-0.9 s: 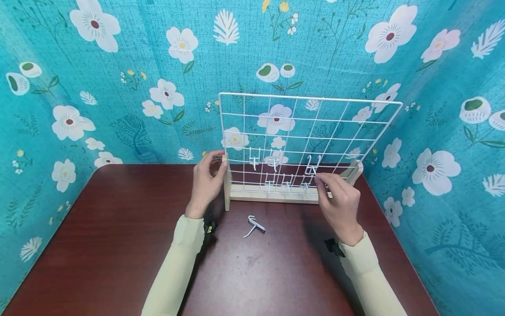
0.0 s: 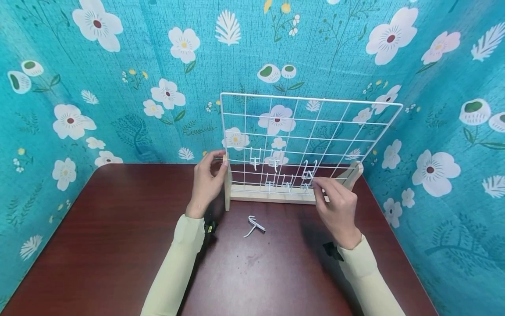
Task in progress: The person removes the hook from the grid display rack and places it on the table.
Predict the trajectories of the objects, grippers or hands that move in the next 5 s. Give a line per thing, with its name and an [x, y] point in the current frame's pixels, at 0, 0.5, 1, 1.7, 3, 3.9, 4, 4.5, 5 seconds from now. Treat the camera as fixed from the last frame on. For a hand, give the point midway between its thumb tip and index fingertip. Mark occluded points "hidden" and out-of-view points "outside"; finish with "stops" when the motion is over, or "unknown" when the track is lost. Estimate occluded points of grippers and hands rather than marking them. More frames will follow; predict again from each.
white metal hook: [309, 172] [307, 176] [305, 178] [304, 183] [303, 191] [298, 201] [297, 202] [296, 204] [294, 206]
right hand: [317, 182] [316, 185] [314, 188] [312, 192] [310, 203] [307, 208] [307, 209] [306, 212] [305, 214]

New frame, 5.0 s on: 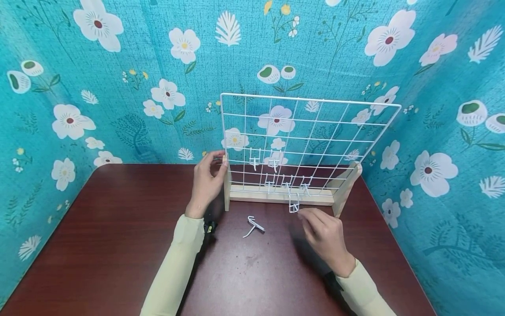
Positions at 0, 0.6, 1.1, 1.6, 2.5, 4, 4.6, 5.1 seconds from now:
white metal hook: [294, 206] [292, 207] [292, 208] [289, 208] [286, 213] [286, 215] [282, 215] [278, 215]
right hand: [305, 214] [303, 215] [301, 215] [300, 215] [296, 217] [297, 221] [293, 221] [291, 222]

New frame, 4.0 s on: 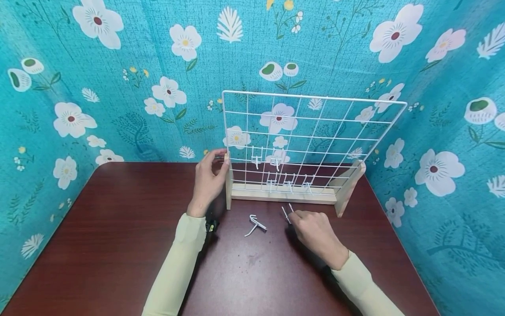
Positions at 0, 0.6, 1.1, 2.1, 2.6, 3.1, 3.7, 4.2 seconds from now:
white metal hook: [289, 214] [285, 214] [280, 214] [278, 216] [279, 217] stops
right hand: [299, 220] [295, 221] [293, 222] [284, 229] [282, 231] [280, 232] [278, 232] [281, 229]

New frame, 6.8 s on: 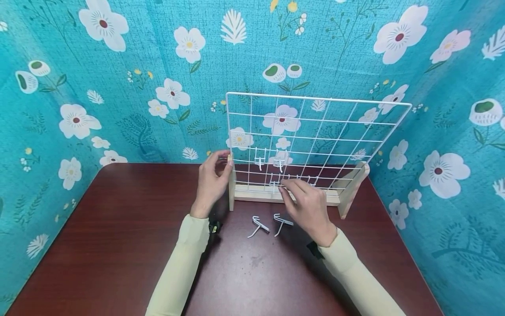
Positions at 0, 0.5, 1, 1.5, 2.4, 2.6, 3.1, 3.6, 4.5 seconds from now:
right hand: [285, 185] [287, 182] [286, 174] [285, 171] [284, 169] [284, 169] [286, 167] [286, 165] [292, 176]

